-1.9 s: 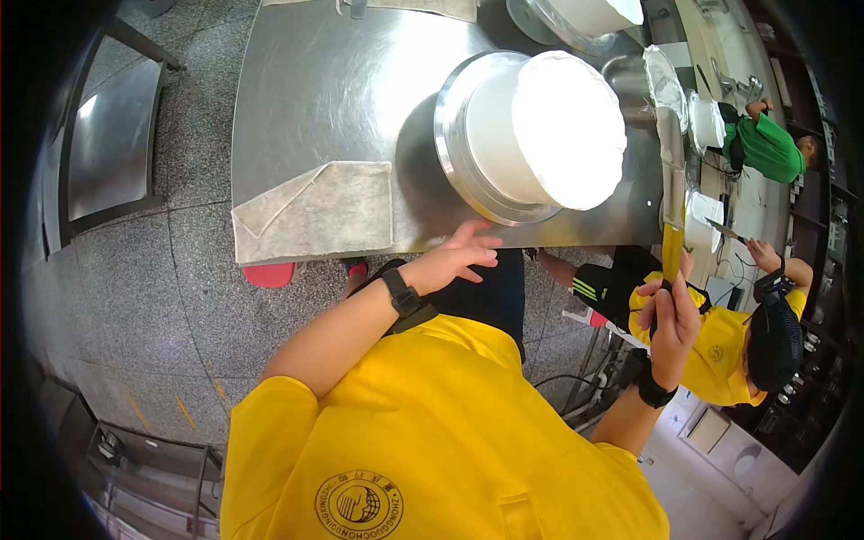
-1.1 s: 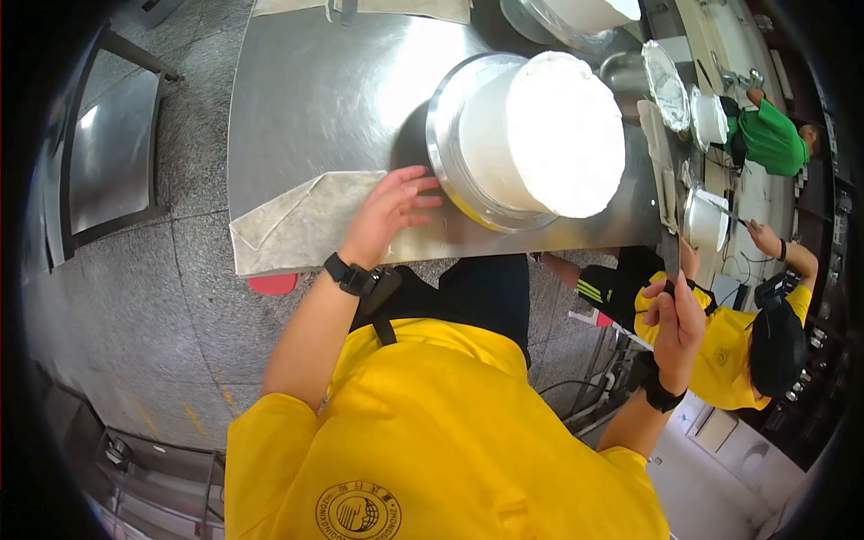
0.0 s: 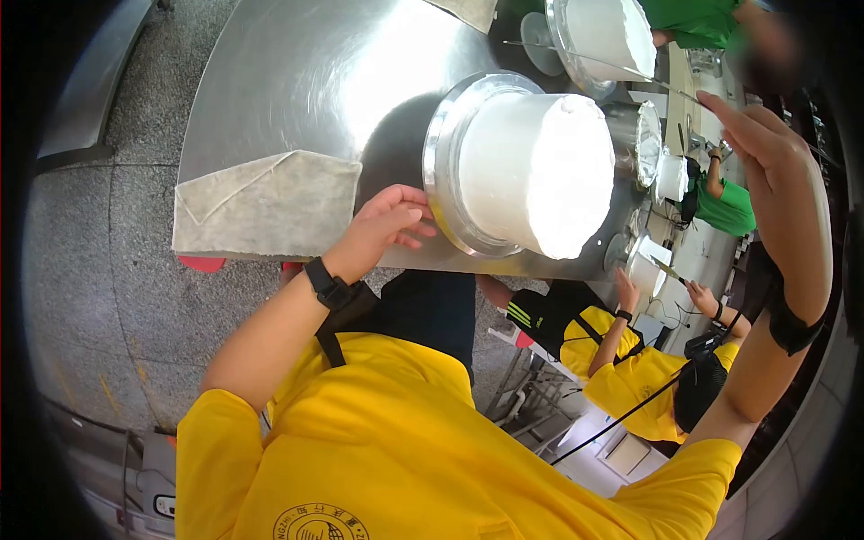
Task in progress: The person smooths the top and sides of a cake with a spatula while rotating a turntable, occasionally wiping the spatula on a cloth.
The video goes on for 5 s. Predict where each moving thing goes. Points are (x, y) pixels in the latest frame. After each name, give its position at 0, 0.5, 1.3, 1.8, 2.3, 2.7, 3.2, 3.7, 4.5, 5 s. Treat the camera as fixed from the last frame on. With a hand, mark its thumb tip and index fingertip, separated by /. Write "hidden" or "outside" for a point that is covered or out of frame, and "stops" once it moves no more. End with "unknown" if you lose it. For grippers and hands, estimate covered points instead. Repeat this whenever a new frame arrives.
metal icing spatula with black handle: (648, 78) (612, 77) (595, 89) (576, 99) (569, 107) (560, 114) (550, 133) (551, 141) (547, 157) (548, 165)
left hand: (416, 206)/(429, 201) (423, 218)/(433, 210) (433, 242)/(441, 227) (430, 237)/(438, 221) (430, 234)/(438, 217) (429, 230)/(436, 210) (428, 226)/(436, 208) (426, 219)/(432, 201) (414, 194)/(426, 176) (406, 176)/(422, 156)
right hand: (743, 142)/(710, 104) (707, 113)/(670, 79) (683, 110)/(660, 86) (667, 111)/(634, 86) (662, 122)/(623, 96) (663, 136)/(615, 106) (651, 166)/(607, 126) (657, 182)/(609, 139) (648, 202)/(607, 158) (647, 217)/(607, 170)

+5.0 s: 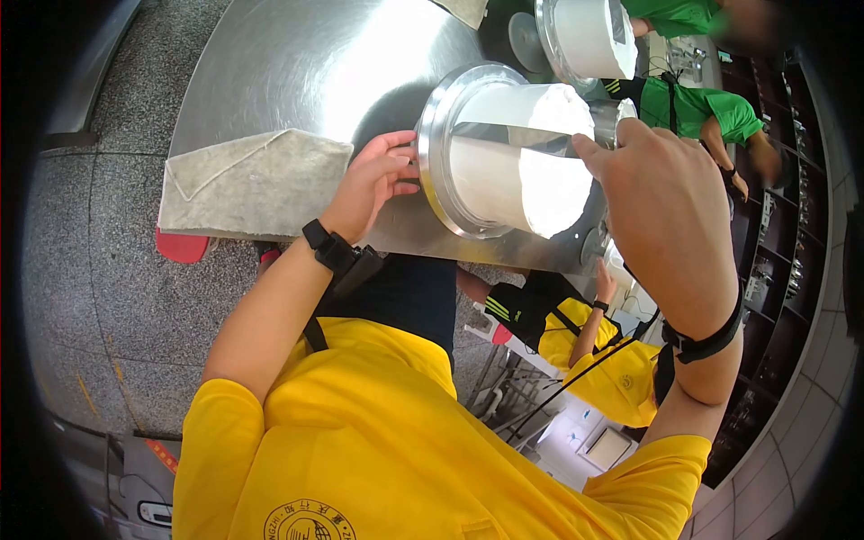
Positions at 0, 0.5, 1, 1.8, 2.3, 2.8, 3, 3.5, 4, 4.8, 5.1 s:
left hand: (402, 152)/(414, 138) (398, 135)/(415, 120) (390, 123)/(407, 110) (382, 105)/(406, 94) (388, 92)/(417, 82) (390, 81)/(427, 73) (390, 76)/(431, 69) (402, 59)/(448, 59) (414, 46)/(460, 52) (421, 27)/(467, 39) unknown

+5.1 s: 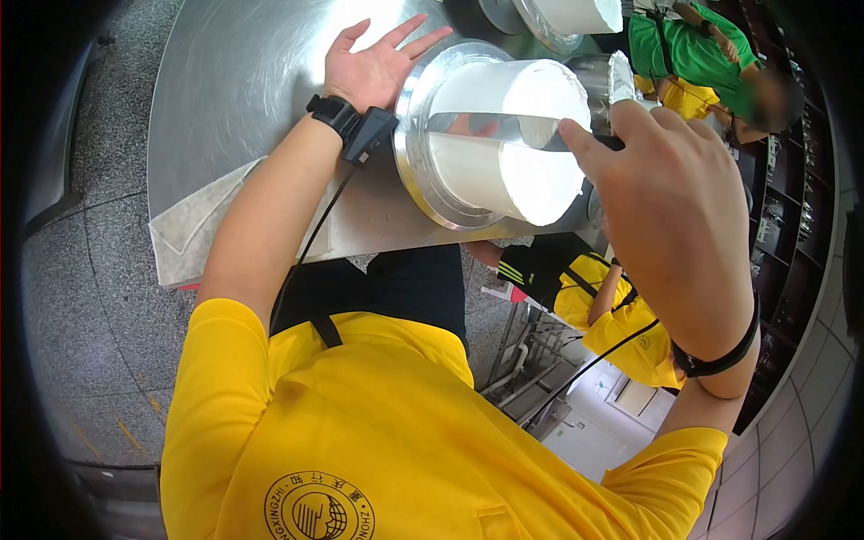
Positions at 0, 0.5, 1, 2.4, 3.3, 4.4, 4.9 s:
metal icing spatula with black handle: (524, 130) (527, 137) (527, 143) (529, 186) (606, 286) (617, 262) (623, 157)
white frosted cake: (510, 141) (510, 140) (509, 140) (510, 136) (511, 133) (529, 136) (529, 136)
round metal cake turntable: (416, 135) (414, 135) (412, 135) (410, 134) (388, 122) (435, 172) (435, 172)
right hand: (622, 182)/(583, 132) (617, 190)/(583, 136) (616, 197)/(582, 147) (605, 238)/(578, 187) (665, 317)/(658, 298) (596, 298)/(595, 274) (613, 169)/(616, 157)

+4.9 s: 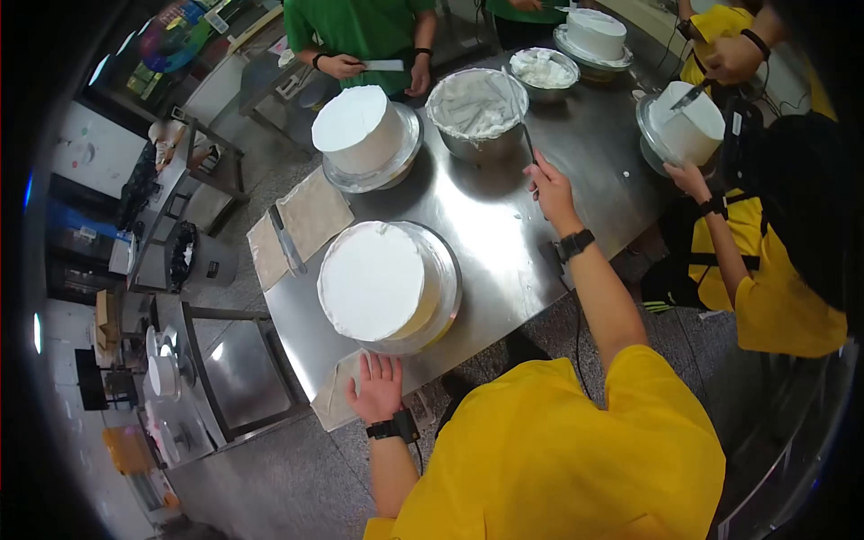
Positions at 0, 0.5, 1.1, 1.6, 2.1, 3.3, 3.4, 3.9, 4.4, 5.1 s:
metal icing spatula with black handle: (528, 143) (514, 133) (566, 191) (502, 181) (481, 161) (538, 172) (531, 168) (529, 184) (503, 195) (385, 386)
left hand: (349, 377)/(362, 353) (360, 377)/(372, 354) (361, 375)/(372, 361) (362, 376)/(371, 358) (357, 378)/(363, 358) (361, 374)/(372, 357) (362, 374)/(372, 356) (362, 372)/(373, 356) (360, 378)/(369, 362) (368, 402)/(375, 389)
right hand: (531, 167)/(531, 149) (537, 179)/(529, 156) (580, 233)/(578, 213) (534, 217)/(511, 197) (502, 181)/(490, 162) (548, 210)/(542, 184) (551, 215)/(544, 188) (556, 235)/(549, 207) (531, 228)/(511, 210) (434, 385)/(405, 383)

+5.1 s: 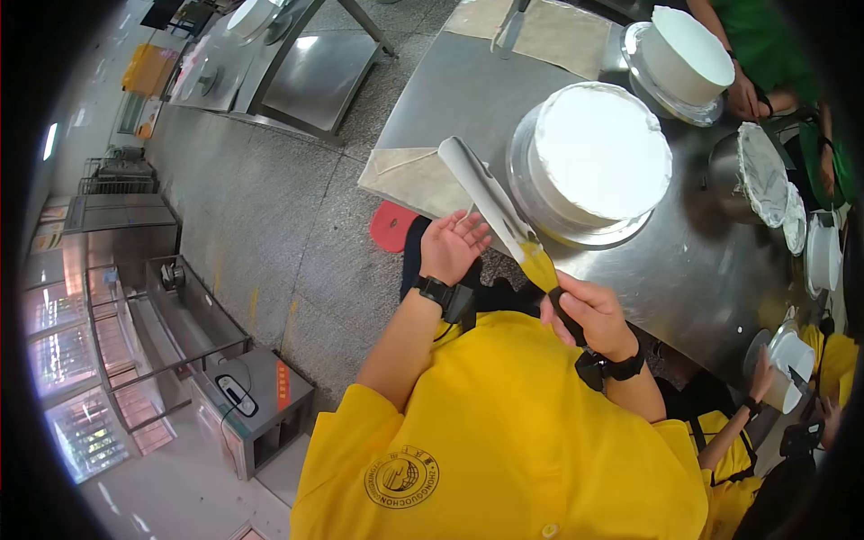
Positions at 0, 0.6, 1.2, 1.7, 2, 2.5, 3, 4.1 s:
metal icing spatula with black handle: (524, 246) (453, 203) (407, 180) (394, 182) (389, 179) (389, 178) (387, 185) (405, 221)
beige folded cloth: (419, 180) (419, 180) (419, 180) (430, 178) (432, 179) (433, 179) (436, 180) (445, 180)
left hand: (447, 217)/(464, 213) (373, 157)/(366, 154) (381, 151)/(374, 151) (378, 145)/(380, 145) (377, 155)/(385, 157) (378, 159)/(391, 162) (378, 156)/(389, 158) (383, 143)/(398, 147)
right hand: (567, 301)/(547, 268) (462, 233)/(450, 244) (400, 219)/(397, 213) (380, 210)/(378, 206) (374, 207)/(372, 204) (375, 204)/(372, 201) (377, 215)/(374, 212) (396, 261)/(393, 254)

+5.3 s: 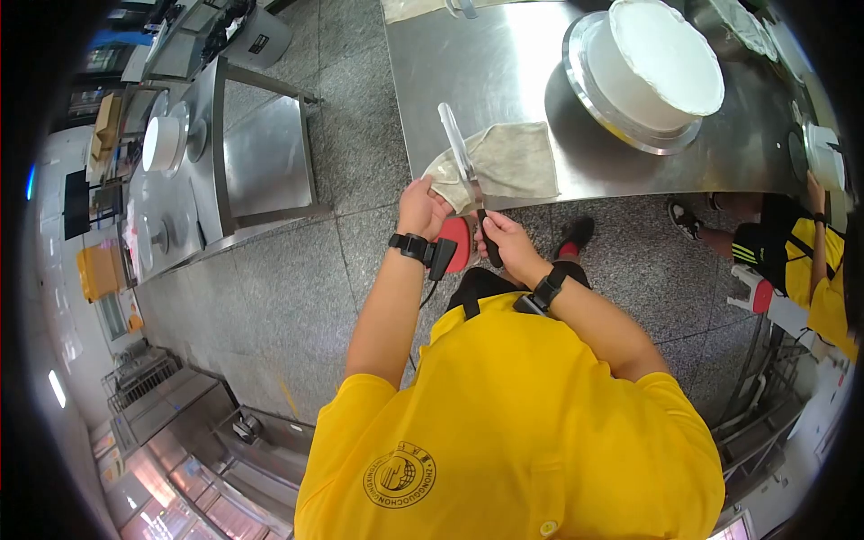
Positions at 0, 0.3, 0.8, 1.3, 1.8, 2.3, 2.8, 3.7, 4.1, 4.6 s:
metal icing spatula with black handle: (471, 184) (475, 186) (505, 193) (567, 176) (609, 148) (772, 76) (708, 59) (644, 21) (637, 22) (614, 19)
round metal cake turntable: (594, 105) (594, 105) (594, 105) (594, 105) (594, 105) (594, 105) (594, 105) (614, 107) stops
left hand: (428, 175)/(440, 170) (429, 176)/(443, 171) (415, 164)/(420, 167) (413, 158)/(402, 150) (515, 194)/(513, 189) (579, 186)/(578, 183) (599, 161)/(603, 154) (591, 142)/(595, 126) (592, 144)/(596, 126) (561, 143)/(568, 108)
right hand: (485, 220)/(471, 215) (489, 219)/(473, 218) (525, 230)/(505, 232) (587, 231)/(562, 215) (642, 235)/(623, 189) (822, 150)/(811, 117) (772, 86)/(745, 69) (713, 32)/(682, 22) (702, 18)/(670, 14) (675, 4)/(648, 8)

